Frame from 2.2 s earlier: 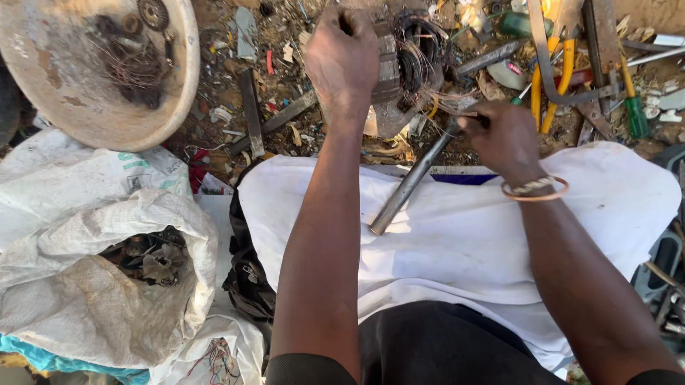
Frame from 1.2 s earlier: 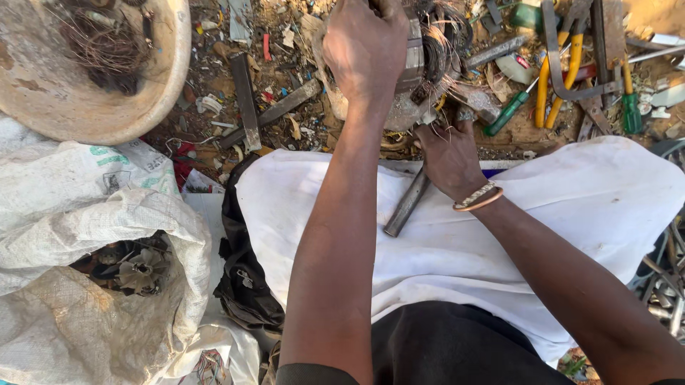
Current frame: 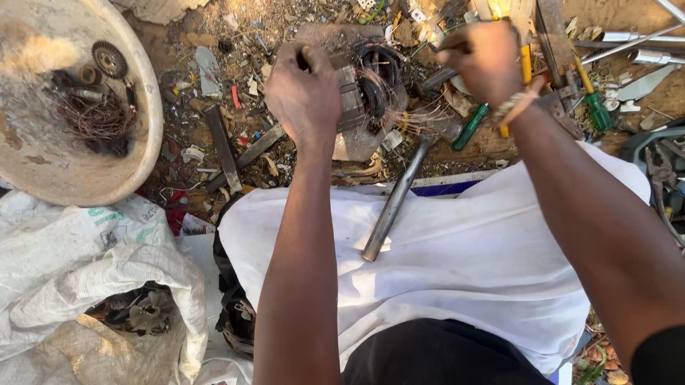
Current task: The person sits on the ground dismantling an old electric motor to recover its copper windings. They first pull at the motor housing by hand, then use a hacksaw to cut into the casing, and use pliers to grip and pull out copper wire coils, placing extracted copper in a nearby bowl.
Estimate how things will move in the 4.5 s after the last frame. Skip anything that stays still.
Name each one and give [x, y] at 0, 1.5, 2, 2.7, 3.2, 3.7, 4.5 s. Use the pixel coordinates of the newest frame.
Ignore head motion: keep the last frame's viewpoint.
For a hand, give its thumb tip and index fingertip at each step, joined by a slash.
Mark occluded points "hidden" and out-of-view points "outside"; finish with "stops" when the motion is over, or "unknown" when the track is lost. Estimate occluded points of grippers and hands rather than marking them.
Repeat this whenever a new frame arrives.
electric motor stator with copper windings: [359, 88] [349, 91] [360, 89] [381, 74] [363, 78] [358, 82] [358, 86]
left hand: [305, 51]/[312, 57] [292, 58]/[298, 66] [310, 52]/[289, 56] [352, 50]/[336, 49] [309, 44]/[308, 53] [306, 51]/[303, 58] [307, 52]/[310, 62]

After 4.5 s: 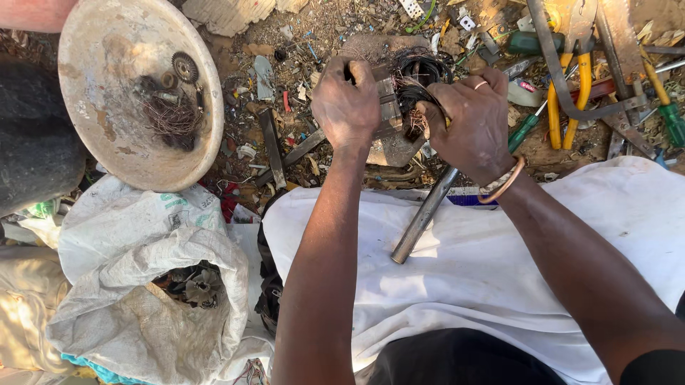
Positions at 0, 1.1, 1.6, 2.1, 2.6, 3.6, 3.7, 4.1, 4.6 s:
electric motor stator with copper windings: [402, 94] [409, 86] [393, 79] [380, 85] stops
blue-handled metal snips: [648, 152] [648, 152] [648, 152] [648, 152] [648, 152] [648, 152] [648, 152] [648, 152] [664, 166]
left hand: [355, 62]/[357, 70] [378, 63]/[363, 67] [359, 54]/[340, 59] [338, 43]/[319, 52] [337, 51]/[320, 63] [336, 138]/[317, 124] [366, 248]/[384, 247] [391, 325]/[380, 322] [391, 280]/[389, 287]
right hand: [421, 111]/[431, 99] [657, 251]/[665, 240] [680, 309]/outside outside [491, 164]/[488, 152] [589, 354]/[609, 348] [607, 335]/[627, 332] [672, 214]/[684, 205] [648, 194]/[662, 178]

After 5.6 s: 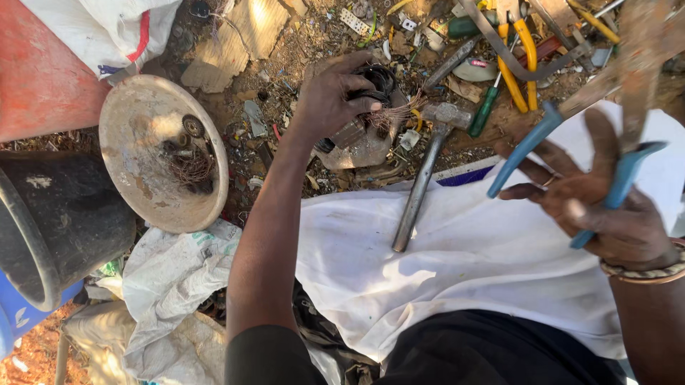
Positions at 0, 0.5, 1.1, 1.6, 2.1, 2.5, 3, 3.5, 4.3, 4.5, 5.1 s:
electric motor stator with copper windings: [355, 105] [353, 106] [348, 111] [342, 104] [337, 102] [337, 102] [337, 102] [334, 107] [339, 103] [346, 107] [338, 109]
blue-handled metal snips: [594, 123] [485, 144] [441, 112] [452, 118] [457, 127] [488, 79] [488, 67] [402, 103] [463, 72] [439, 104] [416, 115]
left hand: [379, 109]/[374, 88] [356, 80]/[349, 78] [364, 75]/[360, 77] [344, 61]/[342, 72] [287, 83]/[302, 86] [154, 154]/[127, 152] [300, 105]/[294, 109] [312, 100]/[301, 96] [229, 124]/[222, 121] [358, 90]/[340, 82] [365, 86]/[347, 86]
right hand: [570, 211]/[577, 119] [482, 189]/[492, 123] [475, 156]/[486, 114] [482, 157]/[479, 95] [474, 171]/[477, 116] [487, 135]/[489, 117] [479, 118]/[483, 89] [449, 147]/[434, 91] [474, 127]/[495, 55] [476, 144]/[476, 79] [458, 152]/[447, 93]

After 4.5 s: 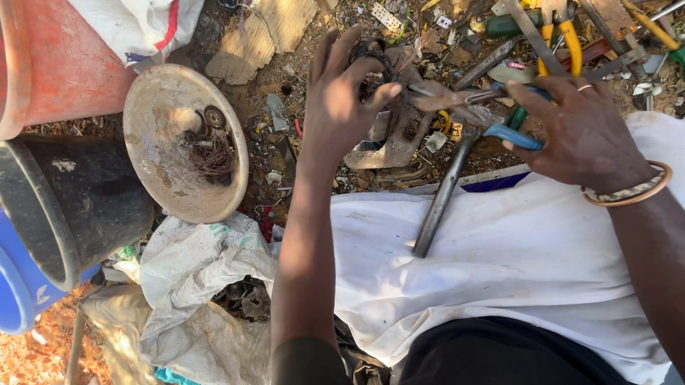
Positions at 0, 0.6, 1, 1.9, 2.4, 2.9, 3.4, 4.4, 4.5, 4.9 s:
electric motor stator with copper windings: [375, 105] [365, 106] [369, 107] [375, 107] [381, 106] [383, 107] [384, 110] [386, 109] stops
blue-handled metal snips: [473, 107] [447, 117] [445, 113] [448, 117] [457, 117] stops
left hand: [390, 88]/[372, 79] [397, 84]/[378, 83] [406, 77]/[379, 70] [409, 80]/[387, 68] [414, 91]/[404, 61] [412, 81]/[398, 54] [411, 82]/[396, 50] [417, 87]/[408, 78] [415, 83]/[407, 75] [413, 79]/[403, 68]
right hand: [510, 150]/[515, 82] [489, 157]/[482, 95] [490, 153]/[477, 97] [499, 155]/[481, 97] [513, 162]/[496, 98] [510, 155]/[498, 98] [493, 147]/[490, 92] [492, 164]/[503, 103] [497, 168]/[503, 101] [497, 168]/[508, 106]

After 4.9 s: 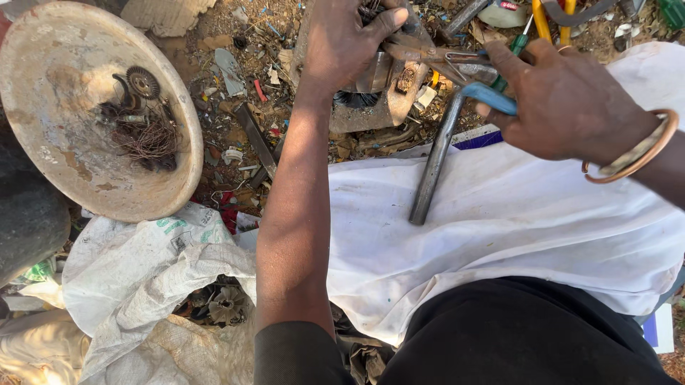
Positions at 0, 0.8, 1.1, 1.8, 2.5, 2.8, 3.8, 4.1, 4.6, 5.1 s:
left hand: [404, 16]/[389, 4] [407, 16]/outside [406, 8]/outside [403, 6]/[390, 0] [403, 3]/outside [406, 3]/outside [391, 28]/[380, 14] [386, 26]/[377, 20] [389, 15]/[383, 4] unknown
right hand: [495, 118]/[503, 49] [482, 104]/[486, 41] [500, 100]/[505, 34] [489, 96]/[489, 32] [494, 95]/[504, 30] [500, 97]/[520, 58] [477, 103]/[484, 33] [471, 106]/[480, 34] [476, 101]/[487, 38] [483, 100]/[512, 71]

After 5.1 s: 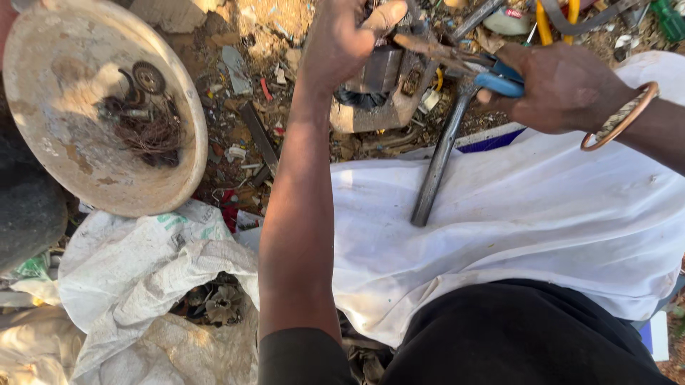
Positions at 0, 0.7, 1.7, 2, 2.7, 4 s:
blue-handled metal snips: [466, 62] [510, 86] [496, 77] [451, 95] [442, 54] [446, 54]
right hand: [486, 106]/[516, 78] [506, 116]/[500, 116] [489, 114]/[472, 117] [466, 132]/[478, 87] [481, 100]/[486, 25] [499, 98]/[504, 34]

